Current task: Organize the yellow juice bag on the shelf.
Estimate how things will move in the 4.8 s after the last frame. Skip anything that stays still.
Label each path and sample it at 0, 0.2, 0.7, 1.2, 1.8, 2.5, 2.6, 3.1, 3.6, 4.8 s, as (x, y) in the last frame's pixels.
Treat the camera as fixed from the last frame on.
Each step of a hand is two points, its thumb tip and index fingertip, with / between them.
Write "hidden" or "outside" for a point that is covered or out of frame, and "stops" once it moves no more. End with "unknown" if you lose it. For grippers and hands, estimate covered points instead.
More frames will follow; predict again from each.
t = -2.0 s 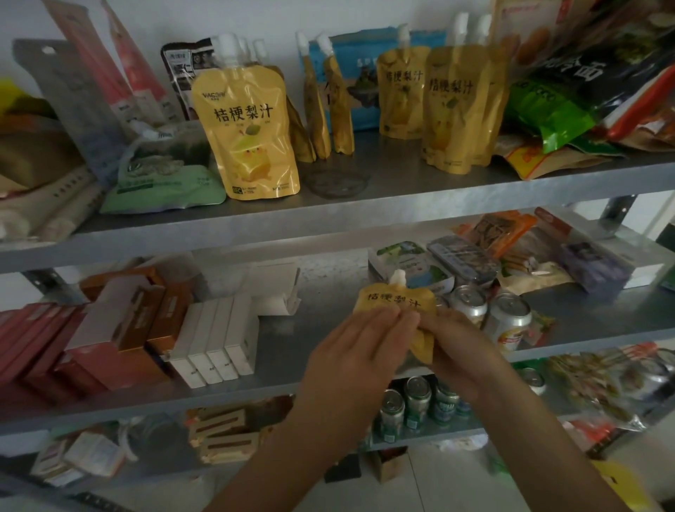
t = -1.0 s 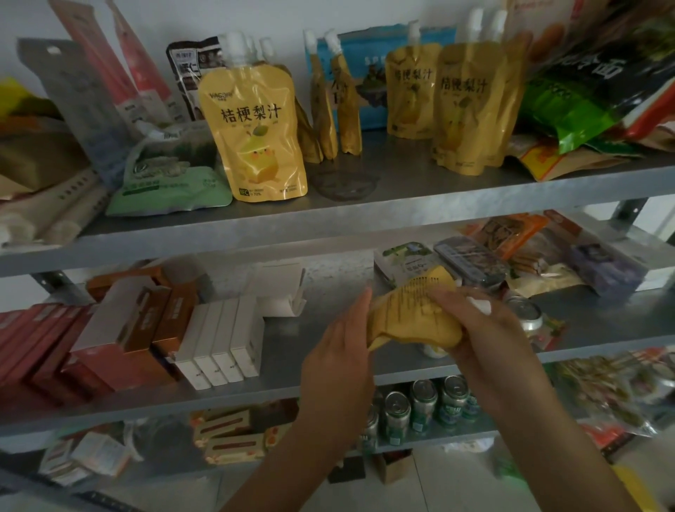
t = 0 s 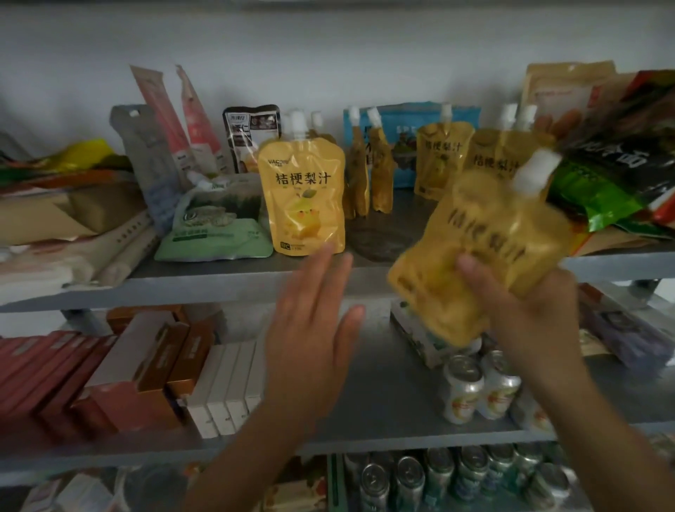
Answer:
yellow juice pouch: (480, 257) (465, 154) (403, 171) stops
yellow juice pouch: (494, 160) (494, 160) (494, 160) (494, 160) (499, 181) (534, 263) (523, 323) (517, 446) (505, 509) (506, 432)
left hand: (360, 300)/(344, 254) (341, 275)/(316, 223) (339, 276)/(319, 228) (337, 273)/(316, 229) (335, 282)/(309, 248) (367, 325)/(362, 278) (411, 351)/(409, 301) (510, 449)/(477, 429) (514, 467)/(488, 460) (458, 414)/(453, 421)
right hand: (452, 255)/(469, 252) (449, 147)/(444, 172) (396, 156)/(410, 174) (413, 201)/(416, 205) (494, 205)/(539, 176) (552, 292)/(559, 300) (559, 367)/(548, 360) (523, 419)/(504, 452) (509, 467)/(509, 463) (493, 455)/(487, 424)

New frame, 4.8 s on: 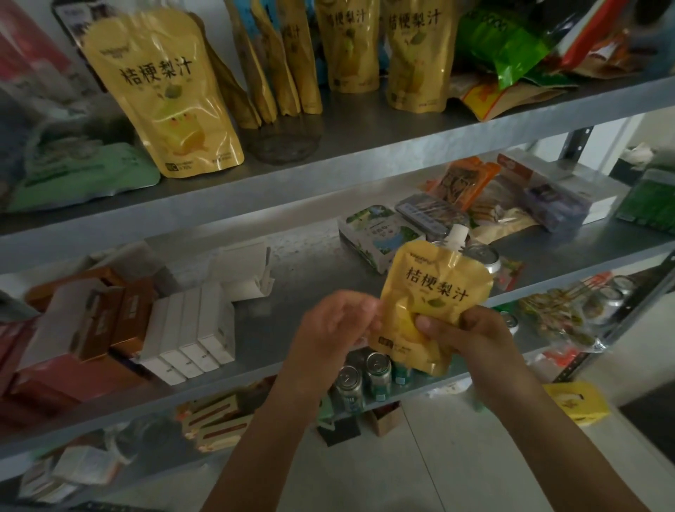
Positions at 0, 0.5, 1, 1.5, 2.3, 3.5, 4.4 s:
yellow juice pouch: (430, 304) (421, 323) (382, 314) (389, 307) (366, 246) (232, 82) (234, 84)
left hand: (377, 297)/(382, 307) (426, 347)/(405, 295) (368, 310)/(355, 337) (382, 306)/(329, 255) (360, 261)/(356, 256) (258, 191)/(218, 162) (253, 191)/(214, 167)
right hand: (421, 326)/(417, 303) (411, 306)/(407, 304) (420, 289)/(393, 343) (412, 289)/(411, 288) (387, 240)/(379, 216) (244, 55)/(274, 108) (415, 61)/(437, 53)

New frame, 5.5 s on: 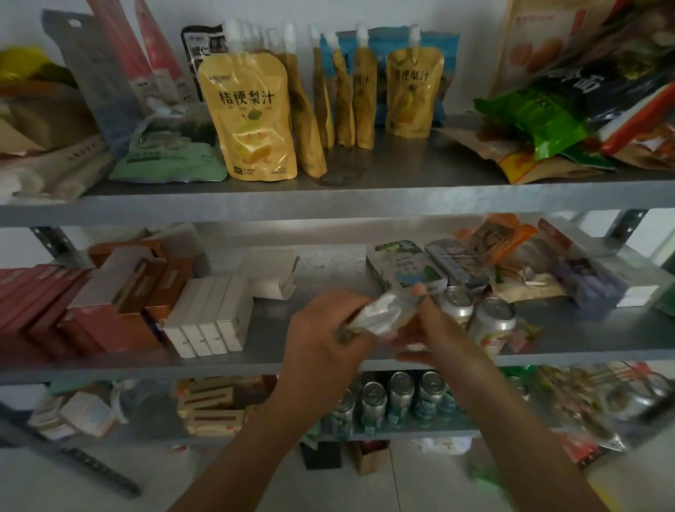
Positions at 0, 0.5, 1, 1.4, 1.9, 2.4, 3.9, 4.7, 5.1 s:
yellow juice pouch: (388, 317) (365, 341) (357, 369) (346, 283) (374, 300) (396, 231) (343, 117) stops
left hand: (388, 320)/(385, 310) (369, 292)/(347, 267) (325, 357)/(355, 307) (328, 279)/(312, 326) (383, 301)/(374, 316) (316, 211)/(352, 249) (306, 215)/(260, 173) (369, 232)/(321, 186) (363, 233)/(319, 184)
right hand: (411, 285)/(381, 318) (355, 343)/(352, 335) (348, 358)/(339, 371) (412, 257)/(349, 309) (373, 258)/(364, 250) (405, 176)/(383, 172) (512, 105)/(539, 84) (512, 175)/(514, 171) (474, 121)/(476, 112)

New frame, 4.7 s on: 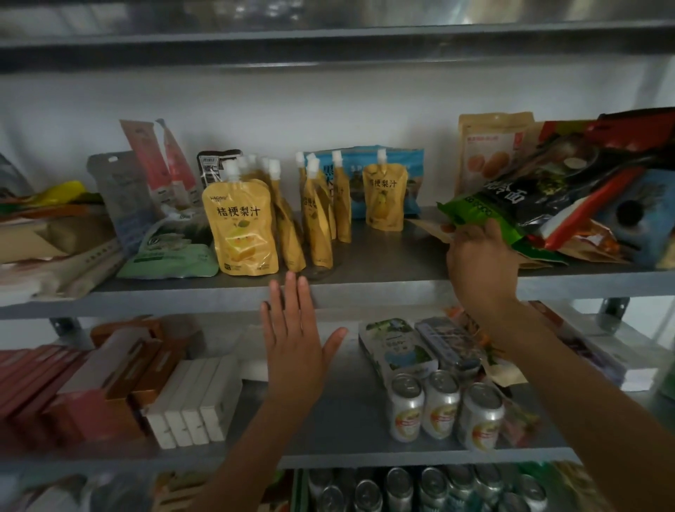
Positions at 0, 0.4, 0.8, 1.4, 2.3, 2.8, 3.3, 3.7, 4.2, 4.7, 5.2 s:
yellow juice pouch: (385, 196) (385, 196) (384, 195) (406, 183) (454, 311) (437, 303) (463, 310) (432, 313) (385, 286) (395, 224) (344, 222)
left hand: (343, 320)/(298, 279) (337, 321)/(296, 278) (327, 316)/(294, 275) (336, 325)/(296, 278) (431, 269)/(420, 274) (438, 328)/(431, 302) (501, 374)/(428, 290) (416, 340)/(435, 313) (395, 316)/(395, 284) (334, 260)/(338, 261) (338, 293)/(315, 248)
right hand: (469, 268)/(469, 266) (429, 224)/(431, 216) (377, 191)/(406, 177) (415, 187)/(416, 184) (491, 314)/(466, 309) (550, 234)/(493, 292) (460, 263)/(464, 284) (446, 294)/(430, 278) (390, 276)/(389, 273) (392, 238)/(396, 218) (334, 222)/(356, 209)

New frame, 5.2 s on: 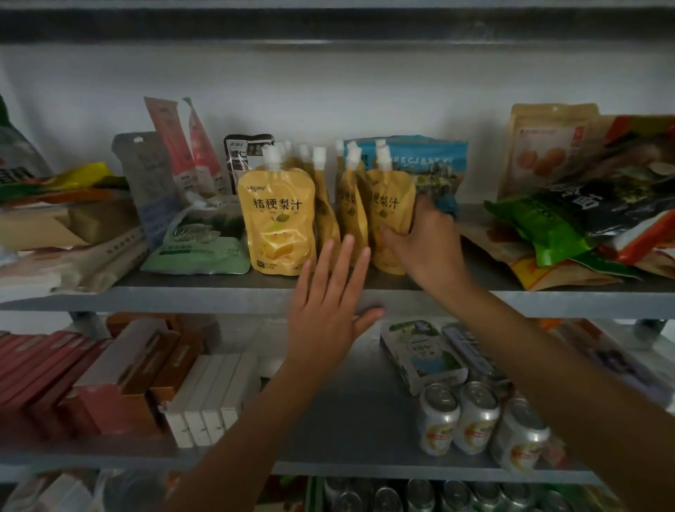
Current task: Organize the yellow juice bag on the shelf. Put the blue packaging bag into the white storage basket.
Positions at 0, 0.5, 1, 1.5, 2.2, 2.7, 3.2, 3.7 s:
blue packaging bag: (418, 171) (418, 171) (418, 171) (411, 171) (411, 183) (405, 179) (418, 142) (473, 113)
left hand: (383, 299)/(360, 248) (379, 314)/(357, 263) (376, 308)/(351, 274) (374, 306)/(349, 276) (372, 302)/(348, 274) (368, 304)/(349, 274) (370, 306)/(349, 276) (344, 310)/(347, 279)
right hand: (381, 220)/(404, 206) (426, 222)/(429, 160) (433, 201)/(436, 140) (419, 198)/(421, 127) (432, 212)/(425, 180) (438, 197)/(439, 184) (465, 159)/(465, 149) (541, 146)/(546, 126)

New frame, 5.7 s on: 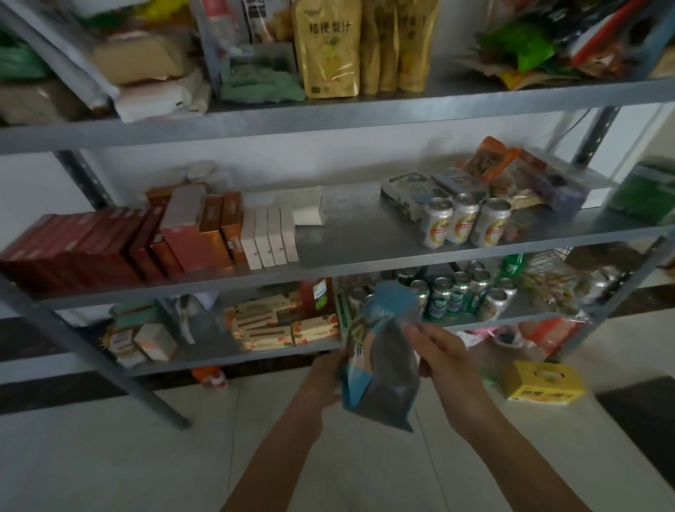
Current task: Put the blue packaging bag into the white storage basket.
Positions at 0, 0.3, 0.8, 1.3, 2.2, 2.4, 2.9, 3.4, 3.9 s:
blue packaging bag: (380, 354) (383, 428) (427, 458) (432, 424) (448, 431) (457, 433) (478, 452) (545, 368) (628, 376)
left hand: (352, 348)/(363, 355) (348, 318)/(366, 347) (391, 389)/(388, 399) (396, 391)/(403, 386) (459, 383)/(456, 393) (470, 391)/(467, 400) (485, 405)/(480, 411) (486, 394)/(482, 394) (588, 413)/(581, 369)
right hand: (406, 325)/(400, 345) (372, 426)/(380, 406) (439, 483)/(427, 443) (443, 440)/(449, 409) (456, 392)/(444, 380) (474, 401)/(456, 394) (483, 406)/(500, 428) (622, 387)/(615, 407) outside

